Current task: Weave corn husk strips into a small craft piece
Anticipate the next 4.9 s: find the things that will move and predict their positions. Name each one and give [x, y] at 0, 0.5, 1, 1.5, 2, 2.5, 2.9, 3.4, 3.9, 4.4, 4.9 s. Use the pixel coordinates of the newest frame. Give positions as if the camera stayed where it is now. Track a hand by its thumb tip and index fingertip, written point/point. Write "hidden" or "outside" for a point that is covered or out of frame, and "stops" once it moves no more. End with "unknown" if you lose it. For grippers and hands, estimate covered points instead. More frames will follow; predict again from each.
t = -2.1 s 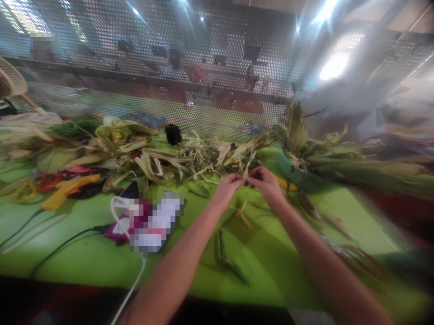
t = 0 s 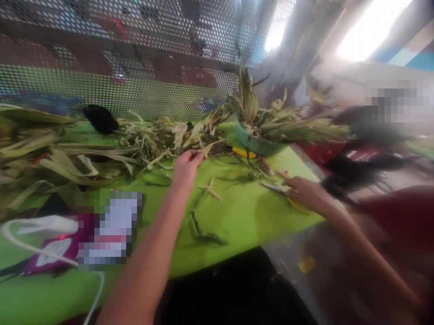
pale corn husk strip: [207, 148] [209, 148] [209, 148] [213, 148] [217, 152] [221, 156] [221, 154] [211, 153] [215, 151] [218, 153] [216, 158]
yellow-handled scissors: [288, 194] [276, 190] [266, 186] [265, 192] stops
left hand: [205, 154]/[203, 155] [206, 154]/[204, 156] [206, 153]/[205, 155] [210, 155]/[208, 155] [214, 158]/[213, 158] [217, 161]/[216, 160] [218, 164]/[216, 162] [213, 161]/[211, 162] [216, 159]/[215, 161] stops

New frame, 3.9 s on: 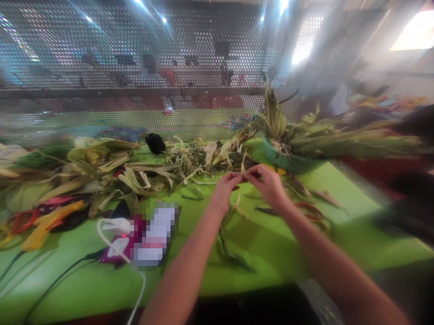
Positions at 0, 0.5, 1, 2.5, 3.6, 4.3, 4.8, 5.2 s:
pale corn husk strip: [243, 169] [245, 171] [244, 175] [241, 171] [245, 175] [239, 175] [245, 177] [243, 178]
yellow-handled scissors: [302, 214] [302, 214] [302, 214] [303, 209] [274, 196] [304, 213] [313, 215] [313, 215]
right hand: [247, 176]/[247, 177] [245, 177]/[247, 176] [246, 177]/[248, 177] [307, 219]/[297, 201] [263, 202]/[261, 194] [304, 216]/[297, 211] [266, 187]/[263, 180] [246, 178]/[244, 178]

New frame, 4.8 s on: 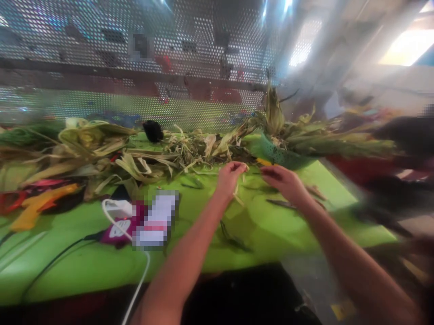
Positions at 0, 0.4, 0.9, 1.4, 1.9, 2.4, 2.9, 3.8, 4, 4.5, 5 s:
woven husk piece with green stem: [224, 220] [224, 220] [224, 212] [232, 193] [241, 189] [243, 190] [241, 190] [241, 191] [242, 192] [241, 189] [236, 196]
left hand: [246, 166]/[245, 168] [244, 165]/[243, 169] [232, 198]/[231, 192] [243, 182]/[243, 175] [249, 178]/[248, 173] [250, 176]/[247, 173] [249, 172]/[244, 172] [253, 176]/[252, 175] [251, 174]/[250, 175] stops
right hand: [265, 178]/[262, 171] [247, 169]/[245, 169] [252, 170]/[252, 171] [252, 169]/[251, 172] [250, 172]/[250, 175] [250, 174]/[252, 177] [250, 174]/[248, 171] [251, 171]/[255, 172] [252, 169]/[255, 171] [251, 174]/[250, 174] [250, 172]/[251, 172]

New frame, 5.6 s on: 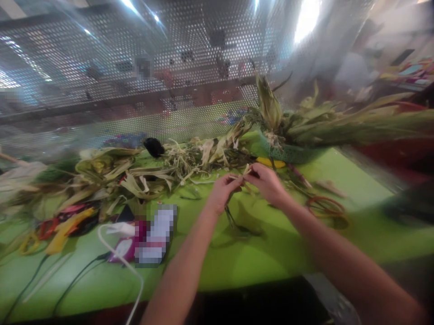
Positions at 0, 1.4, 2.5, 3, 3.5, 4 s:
pale corn husk strip: hidden [259, 167] hidden [250, 178] [250, 179] hidden
woven husk piece with green stem: [227, 207] [227, 202] [228, 207] [224, 210] [224, 215] [223, 209]
left hand: [243, 179]/[241, 181] [235, 176]/[230, 176] [243, 180]/[238, 180] [242, 180]/[238, 180] [253, 194]/[250, 192] [240, 178]/[235, 177]
right hand: [245, 176]/[249, 179] [264, 173]/[262, 172] [248, 173]/[250, 170] [254, 178]/[252, 180] [251, 180]/[251, 181] [246, 183]/[243, 184]

